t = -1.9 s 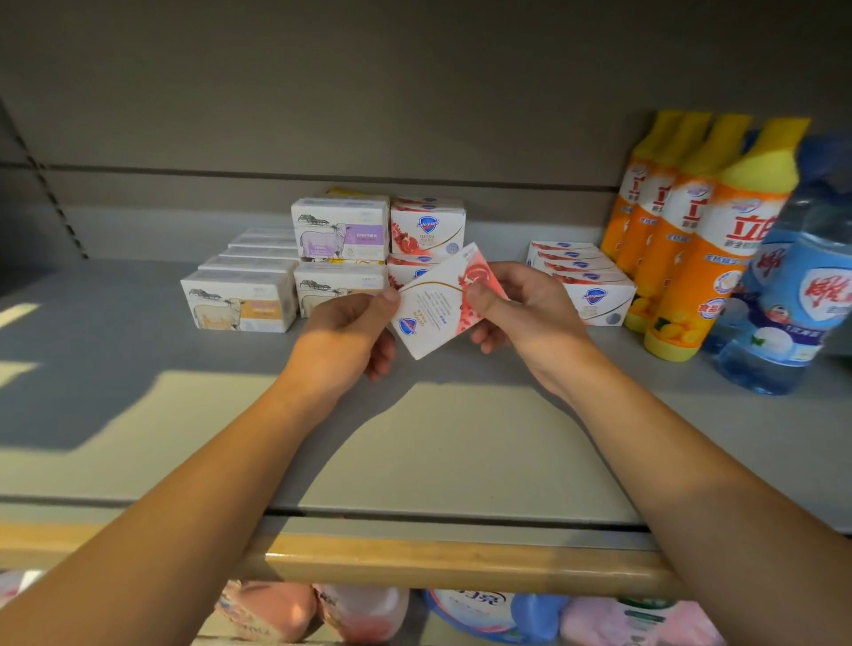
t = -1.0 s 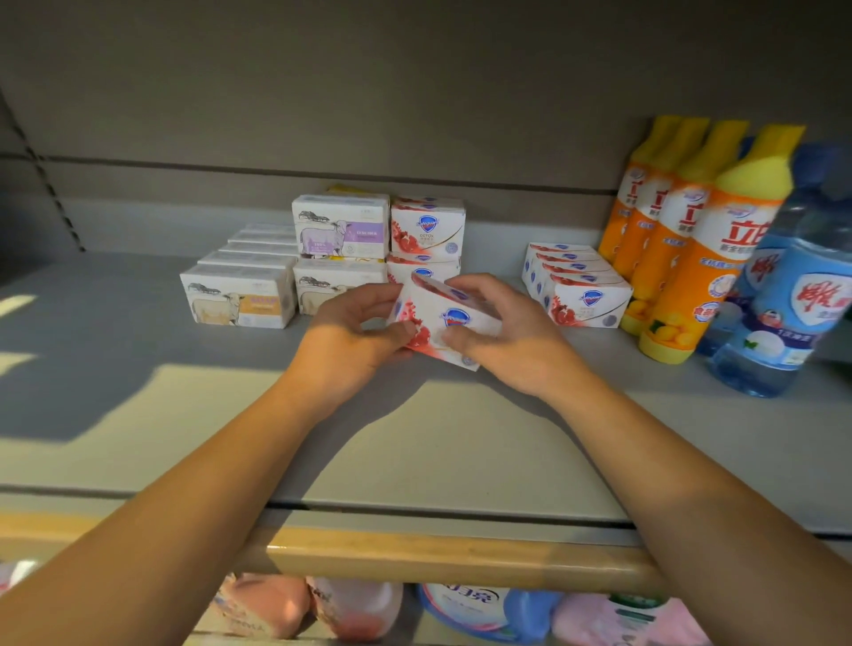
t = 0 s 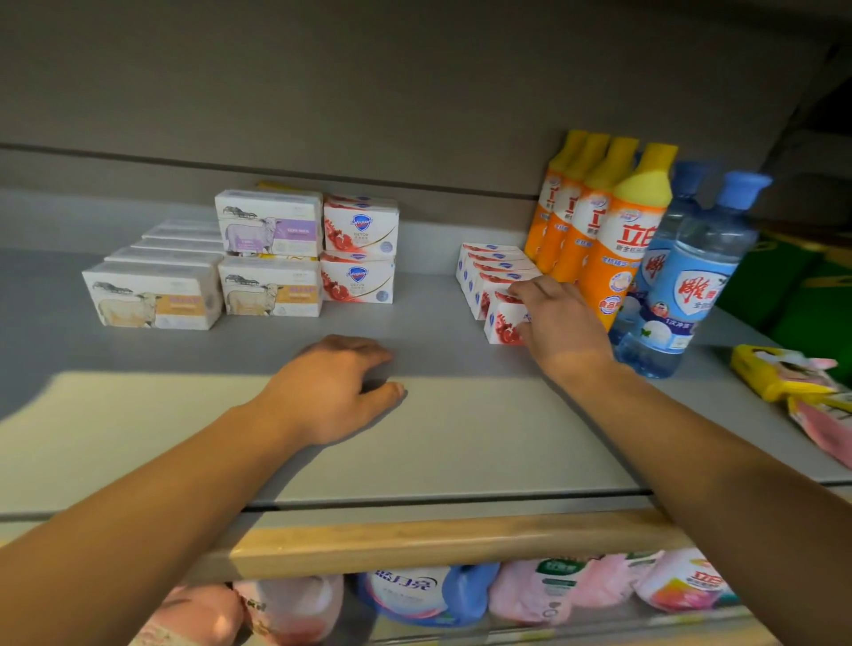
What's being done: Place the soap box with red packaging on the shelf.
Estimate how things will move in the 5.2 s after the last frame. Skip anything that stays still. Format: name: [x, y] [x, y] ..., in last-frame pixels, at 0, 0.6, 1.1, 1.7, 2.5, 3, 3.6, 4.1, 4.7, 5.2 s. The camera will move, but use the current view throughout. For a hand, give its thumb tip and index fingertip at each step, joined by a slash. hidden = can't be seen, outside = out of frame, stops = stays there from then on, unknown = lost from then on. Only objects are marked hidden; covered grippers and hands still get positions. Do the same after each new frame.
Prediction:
white and red soap box: [358, 280] [358, 280] [358, 280] [345, 287] [360, 308] [342, 288] [352, 274] [352, 293] [366, 332] [498, 347]
left hand: [401, 386]/[390, 354] [401, 386]/[391, 352] [333, 329]/[337, 321] [323, 310]/[311, 292] [346, 307]/[339, 282] [309, 269]/[316, 303] [300, 264]/[327, 277] [339, 318]/[332, 275] [359, 332]/[353, 289] [386, 369]/[382, 332]
right hand: [524, 322]/[514, 280] [509, 316]/[504, 273] [389, 292]/[395, 253] [392, 284]/[393, 268] [389, 296]/[381, 306] [379, 304]/[383, 280] [393, 292]/[391, 269] [395, 323]/[398, 240] [386, 328]/[393, 282] [518, 335]/[522, 297]

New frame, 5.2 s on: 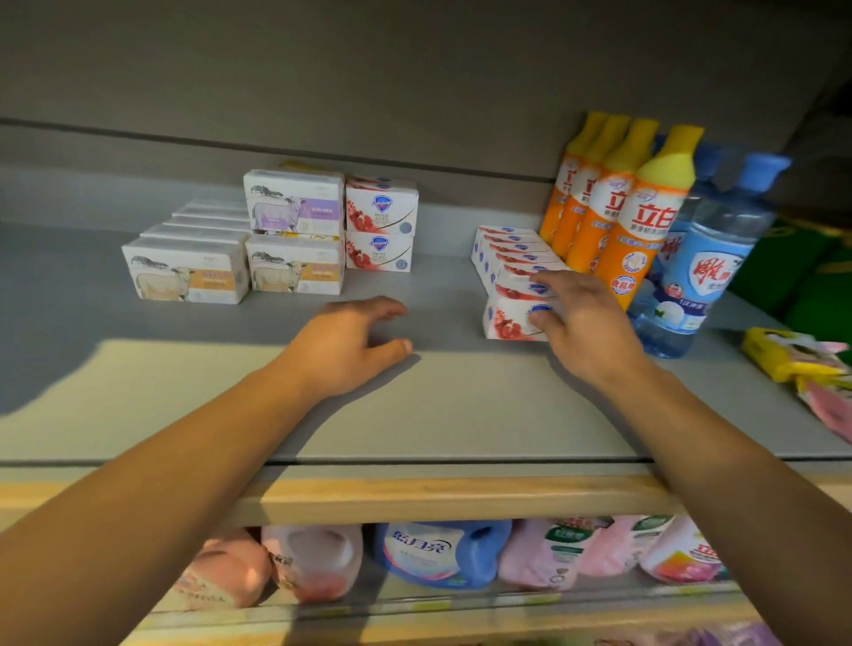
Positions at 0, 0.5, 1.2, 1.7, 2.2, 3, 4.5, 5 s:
white and red soap box: [520, 317] [544, 314] [535, 305] [541, 296] stops
white and red soap box: [381, 209] [381, 209] [381, 209] [381, 209] [379, 207] [387, 296] [392, 274] [396, 275]
left hand: [408, 342]/[404, 308] [411, 353]/[403, 322] [413, 353]/[404, 330] [399, 339]/[394, 317] [371, 312]/[375, 288] [359, 275]/[368, 274] [357, 265]/[355, 306] [354, 264]/[354, 274]
right hand: [534, 313]/[538, 277] [551, 319]/[542, 278] [540, 308]/[532, 270] [451, 269]/[457, 234] [398, 226]/[406, 185] [401, 290]/[401, 273] [414, 265]/[408, 267] [418, 270]/[422, 258]

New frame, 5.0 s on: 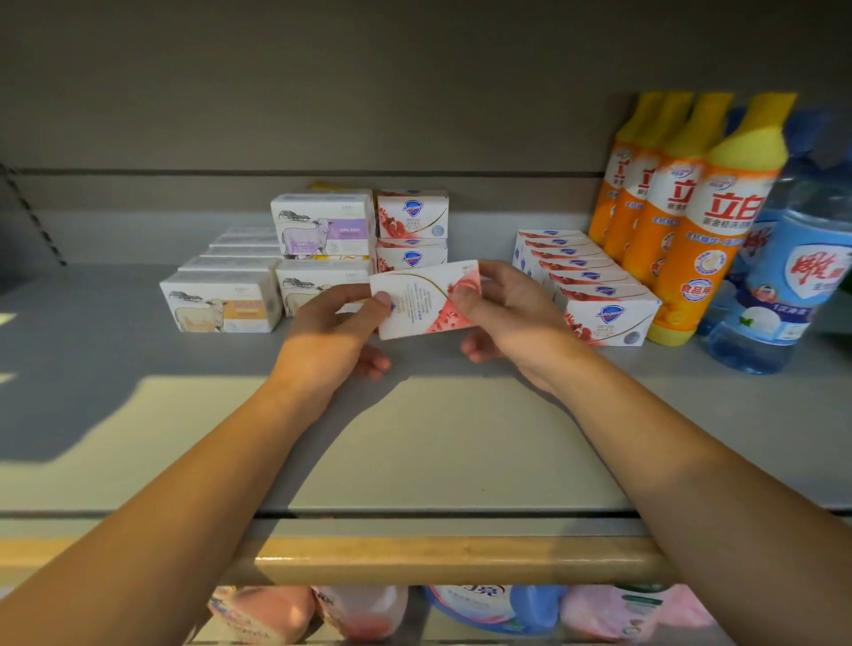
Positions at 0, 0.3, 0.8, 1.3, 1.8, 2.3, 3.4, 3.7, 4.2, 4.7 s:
white and red soap box: [426, 298] [415, 301] [432, 306] [545, 231] [559, 233] [542, 215] [550, 211] stops
white and red soap box: [413, 214] [413, 214] [413, 214] [413, 214] [413, 214] [413, 214] [405, 214] [426, 190] [450, 305] [465, 302]
left hand: [382, 288]/[383, 296] [364, 288]/[377, 281] [409, 324]/[395, 280] [459, 318]/[453, 285] [461, 339]/[451, 312] [457, 345]/[452, 312] [422, 310]/[425, 297] [427, 306]/[422, 293] [427, 293]/[436, 280] [442, 329]/[444, 266]
right hand: [452, 289]/[456, 274] [450, 276]/[441, 282] [444, 327]/[434, 263] [554, 235]/[554, 198] [569, 236]/[556, 198] [548, 223]/[543, 193] [428, 222]/[433, 191] [447, 199]/[457, 168] [471, 288]/[475, 271] [483, 280]/[471, 289]

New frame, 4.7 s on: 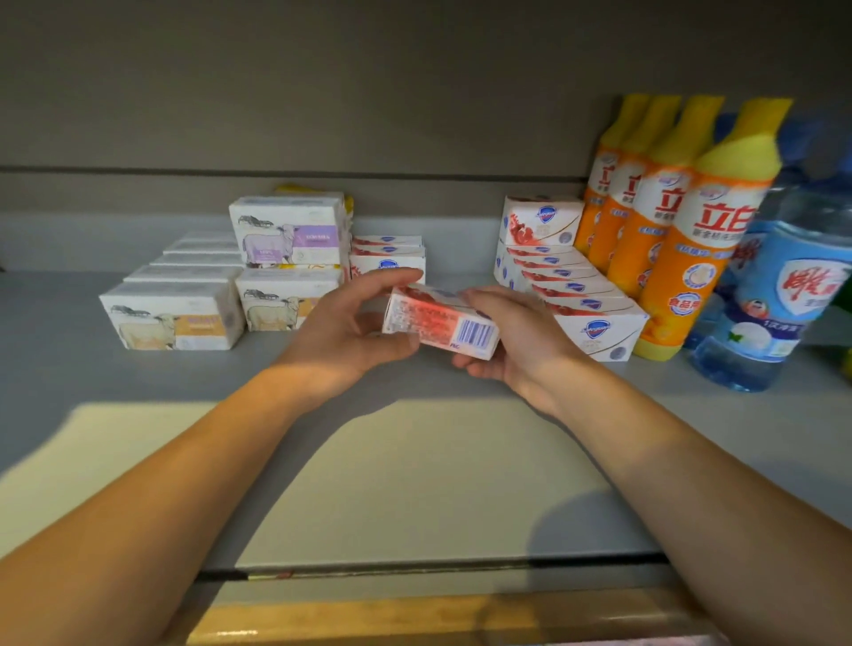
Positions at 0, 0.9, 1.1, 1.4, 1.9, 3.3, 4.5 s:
white and red soap box: [441, 321] [429, 288] [426, 277] [420, 286] [440, 300] [536, 233] [553, 230]
left hand: [417, 348]/[420, 278] [389, 282]/[392, 306] [362, 253]/[396, 290] [385, 283]/[382, 246] [411, 317]/[405, 273] [446, 374]/[433, 327] [363, 304]/[366, 296]
right hand: [462, 293]/[450, 302] [462, 276]/[454, 269] [455, 283]/[451, 254] [455, 297]/[447, 265] [438, 316]/[447, 255] [549, 242]/[543, 198] [403, 278]/[405, 237]

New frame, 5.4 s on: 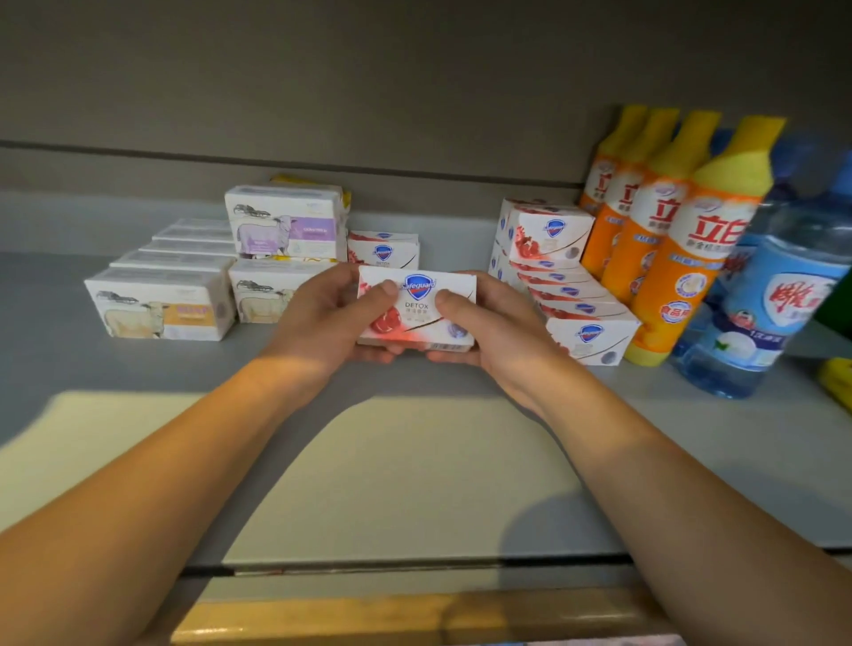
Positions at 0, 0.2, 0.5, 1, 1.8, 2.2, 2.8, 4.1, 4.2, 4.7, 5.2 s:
white and red soap box: [417, 308] [422, 302] [426, 276] [420, 312] [427, 322] [424, 294] [403, 290] [550, 252] [545, 257] [544, 246] [540, 242]
left hand: [396, 285]/[395, 288] [388, 282]/[373, 283] [382, 262]/[403, 276] [402, 336]/[425, 297] [386, 280]/[403, 310] [362, 253]/[391, 290] [420, 327]/[415, 301] [430, 378]/[422, 331] [431, 377]/[423, 330] [443, 376]/[428, 331] [439, 375]/[428, 330]
right hand: [432, 295]/[431, 286] [431, 296]/[442, 275] [419, 312]/[428, 251] [440, 280]/[449, 227] [443, 289]/[435, 304] [448, 284]/[454, 245] [429, 288]/[428, 275] [573, 252]/[584, 209] [569, 259]/[576, 214] [561, 253]/[560, 211] [557, 255]/[555, 208]

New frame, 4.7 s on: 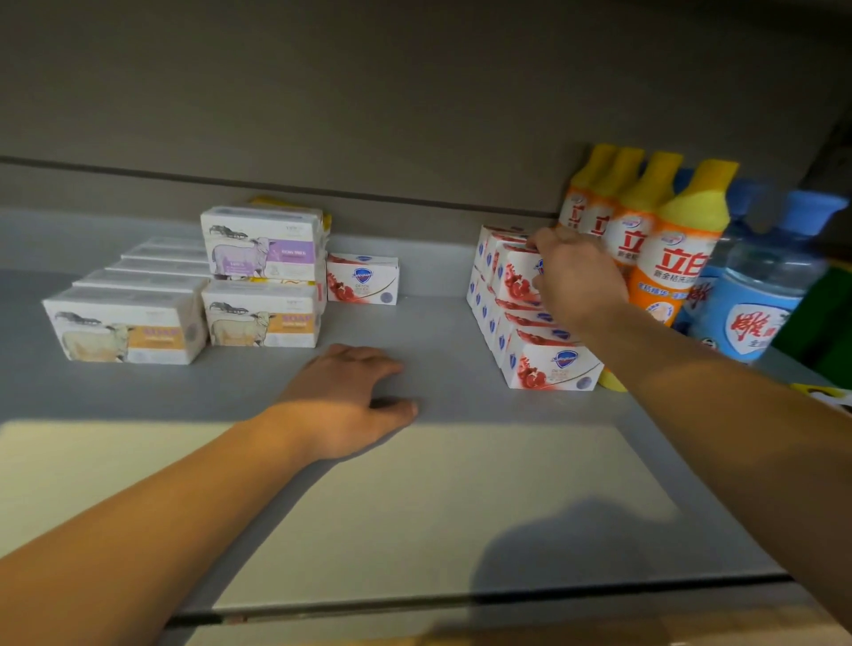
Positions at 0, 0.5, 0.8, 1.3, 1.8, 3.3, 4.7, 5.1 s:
white and red soap box: [520, 273] [517, 269] [539, 272] stops
white and red soap box: [362, 280] [362, 280] [362, 280] [338, 279] [385, 328] [408, 332] [402, 317] [415, 345]
left hand: [421, 402]/[406, 355] [417, 400]/[407, 354] [385, 363]/[385, 342] [348, 327]/[348, 318] [374, 318]/[378, 331] [350, 293]/[351, 352] [359, 322]/[358, 280] [384, 339]/[383, 297]
right hand: [537, 280]/[536, 240] [533, 281]/[531, 236] [425, 279]/[423, 251] [380, 288]/[387, 261] [432, 304]/[431, 303] [440, 297]/[428, 326] [422, 339]/[425, 255] [409, 331]/[407, 278]

